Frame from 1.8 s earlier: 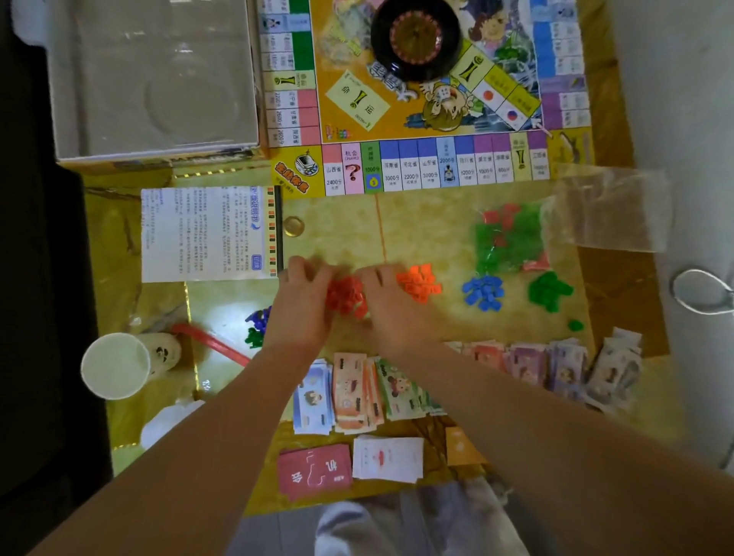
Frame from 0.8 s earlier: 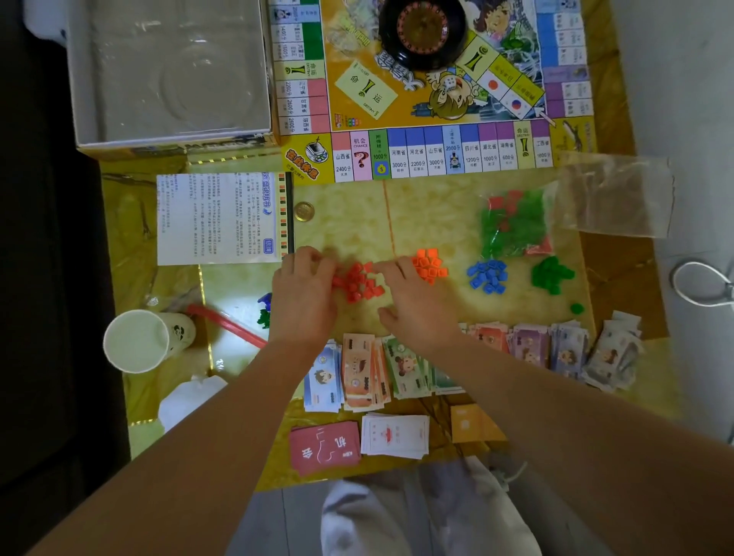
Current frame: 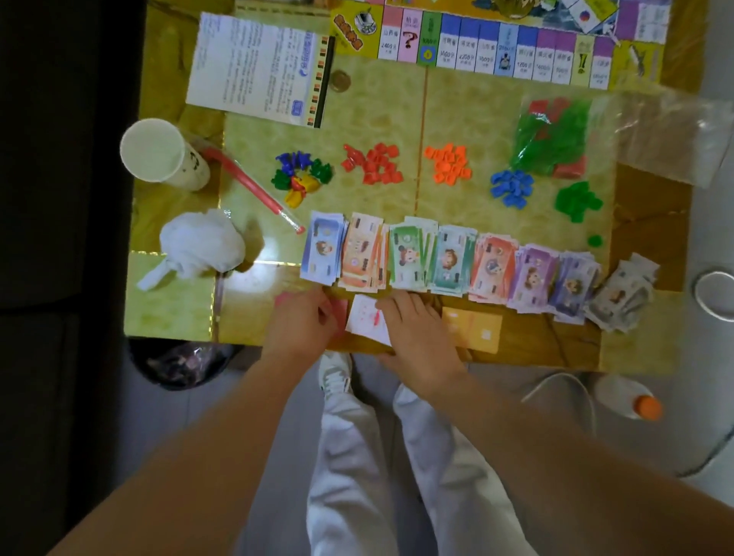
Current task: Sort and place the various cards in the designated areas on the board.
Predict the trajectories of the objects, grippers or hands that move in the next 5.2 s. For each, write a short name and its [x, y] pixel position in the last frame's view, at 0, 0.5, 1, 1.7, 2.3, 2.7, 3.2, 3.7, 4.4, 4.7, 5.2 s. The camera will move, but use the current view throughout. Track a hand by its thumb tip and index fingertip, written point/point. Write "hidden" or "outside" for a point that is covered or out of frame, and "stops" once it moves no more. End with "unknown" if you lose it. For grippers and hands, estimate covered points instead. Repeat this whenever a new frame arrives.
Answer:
white card stack: [376, 321] [374, 325] [375, 325] [384, 311] [401, 212] [460, 137] [514, 76] [500, 72] outside outside outside
left hand: [329, 306]/[325, 311] [320, 326]/[317, 293] [323, 324]/[315, 289] [318, 310]/[317, 286] [389, 193]/[376, 208] [447, 134]/[451, 115] [536, 81]/[495, 83] [508, 89]/[491, 59] [503, 4]/outside outside outside
right hand: [380, 362]/[380, 312] [372, 342]/[379, 295] [374, 339]/[383, 298] [371, 326]/[391, 298] [415, 208]/[421, 204] [477, 161]/[481, 123] [528, 71]/[519, 67] [519, 54]/[511, 45] outside outside outside

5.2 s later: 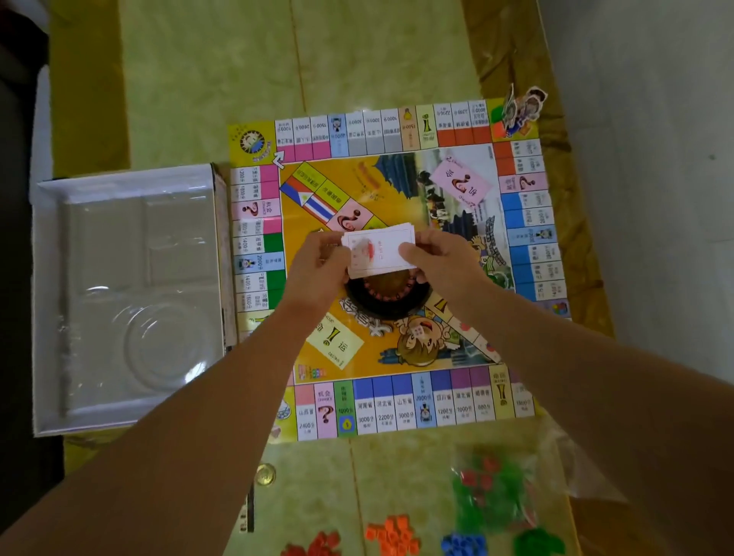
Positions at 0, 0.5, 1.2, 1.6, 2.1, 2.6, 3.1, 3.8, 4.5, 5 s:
white card stack: [380, 250] [379, 200] [373, 207] stops
left hand: [349, 253]/[346, 244] [340, 222]/[334, 219] [347, 222]/[349, 207] [352, 229]/[340, 210] [365, 388]/[371, 381] [359, 497]/[364, 454] outside outside outside outside
right hand: [403, 247]/[400, 244] [400, 194]/[398, 193] [399, 197]/[404, 187] [396, 216]/[388, 203] [396, 403]/[390, 410] [408, 510]/[395, 479] outside outside outside outside

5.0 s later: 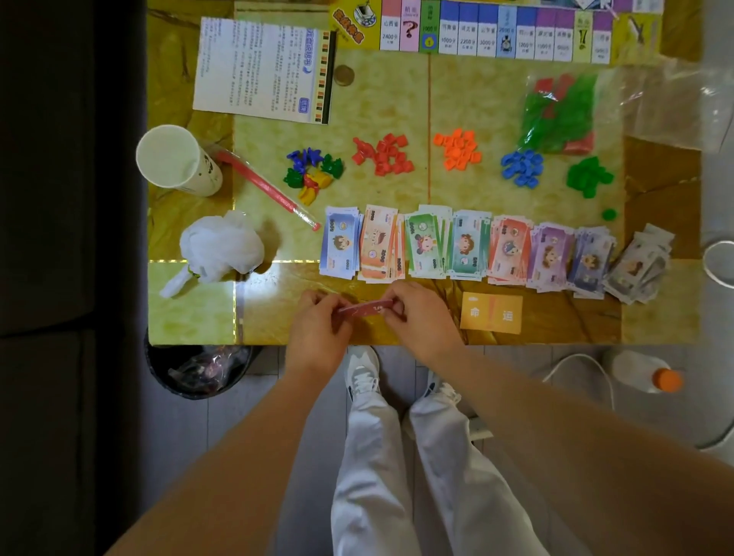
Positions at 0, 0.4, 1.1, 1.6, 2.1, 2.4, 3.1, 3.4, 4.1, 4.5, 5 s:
red card stack: [366, 307] [381, 259] [456, 111] [506, 56] outside outside outside outside stops
left hand: [345, 313]/[351, 303] [388, 276]/[390, 290] [456, 79]/[483, 98] [521, 16]/[533, 45] outside outside outside outside outside [484, 47]/[482, 47] [473, 224]/[465, 232]
right hand: [383, 309]/[383, 304] [385, 263]/[389, 252] [451, 150]/[462, 60] [526, 30]/[517, 25] outside outside outside outside outside [528, 21]/[515, 12] [530, 226]/[535, 236]

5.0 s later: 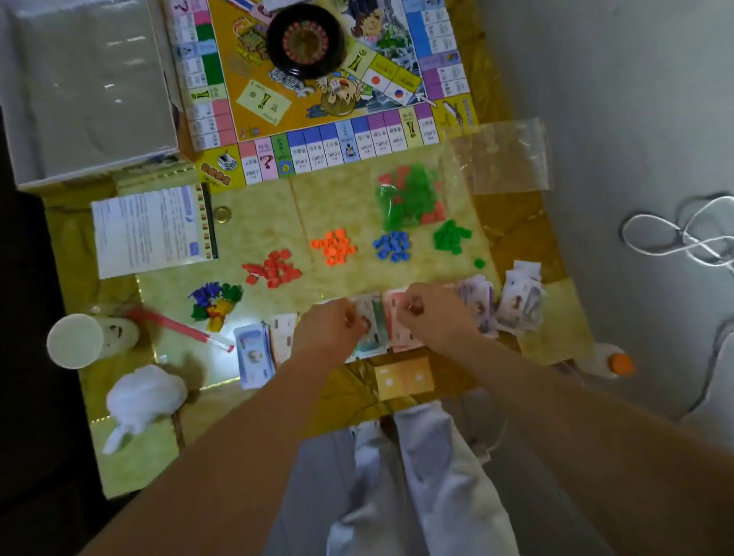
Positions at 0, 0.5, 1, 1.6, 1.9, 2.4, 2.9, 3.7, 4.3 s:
yellow card stack: [404, 377] [397, 379] [401, 375] [403, 372] [399, 345] [399, 301] [339, 214] [259, 94] [255, 100]
left hand: [355, 316]/[353, 322] [370, 382]/[380, 392] [393, 372]/[387, 371] [383, 372]/[381, 365] [393, 361]/[380, 344] [411, 320]/[385, 287] [321, 228]/[321, 186] [241, 122]/[240, 133] [248, 121]/[246, 103]
right hand: [401, 306]/[403, 317] [410, 374]/[422, 386] [415, 372]/[419, 380] [415, 368]/[425, 357] [411, 346]/[402, 328] [398, 286]/[389, 279] [347, 199]/[344, 192] [280, 101]/[280, 90] [272, 104]/[265, 99]

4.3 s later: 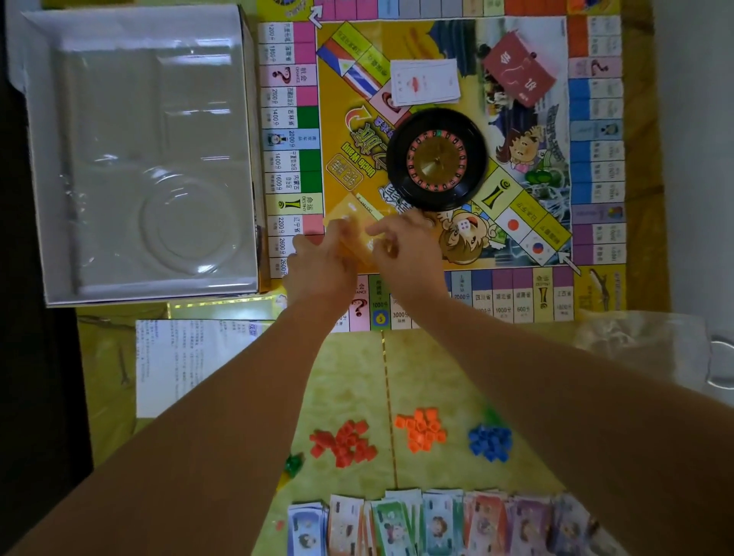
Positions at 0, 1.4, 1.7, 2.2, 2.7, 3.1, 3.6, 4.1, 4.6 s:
pile of orange pieces: [421, 428] [421, 428] [421, 428] [421, 428] [409, 422] [417, 413] [428, 390] [429, 383] [427, 384]
left hand: [345, 253]/[344, 223] [402, 521]/[409, 485] [362, 520]/[349, 485] [358, 476]/[341, 436] [359, 458]/[354, 423] [387, 425]/[396, 402] [409, 404]/[409, 371] [410, 392]/[400, 373] [484, 402]/[473, 367]
right hand: [381, 242]/[372, 229] [455, 512]/[444, 485] [442, 498]/[450, 456] [399, 460]/[432, 405] [405, 434]/[413, 397] [418, 425]/[419, 393] [432, 408]/[437, 363] [445, 398]/[444, 369] [534, 405]/[560, 340]

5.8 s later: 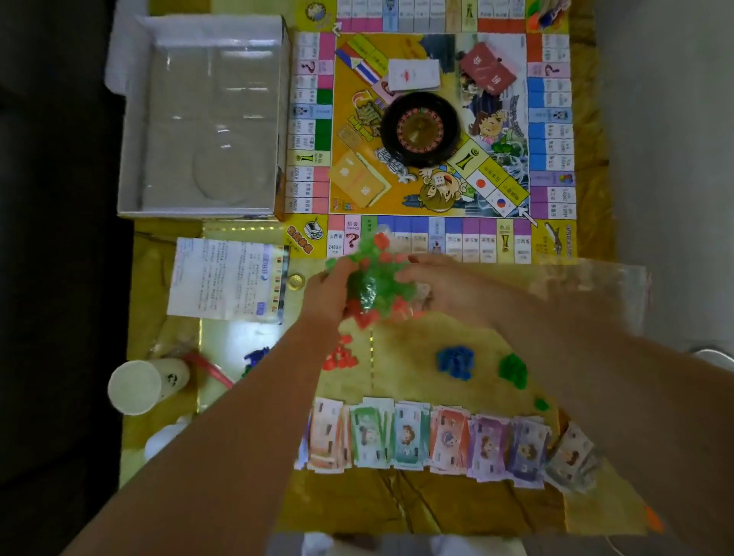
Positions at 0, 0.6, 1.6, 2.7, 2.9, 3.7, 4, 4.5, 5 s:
pile of blue pieces: [455, 362] [455, 362] [455, 362] [455, 362] [455, 362] [455, 362] [455, 362] [460, 360] [455, 342]
bag of green and red houses: [378, 282] [232, 278] stops
empty clear plastic bag: [596, 298] [596, 298] [577, 271] [219, 267] [219, 270] [235, 283] stops
left hand: [357, 264]/[359, 274] [220, 304]/[231, 272] [462, 302]/[463, 301] [219, 317]/[224, 283] [233, 318]/[231, 292] [392, 314]/[394, 281] [391, 305]/[393, 274] [433, 372]/[442, 333] [439, 347]/[440, 327]
right hand: [389, 278]/[386, 272] [244, 290]/[251, 279] [526, 308]/[536, 292] [255, 302]/[249, 295] [291, 298]/[284, 289] [436, 312]/[435, 278] [426, 303]/[425, 273] [467, 374]/[471, 334] [461, 351]/[462, 322]

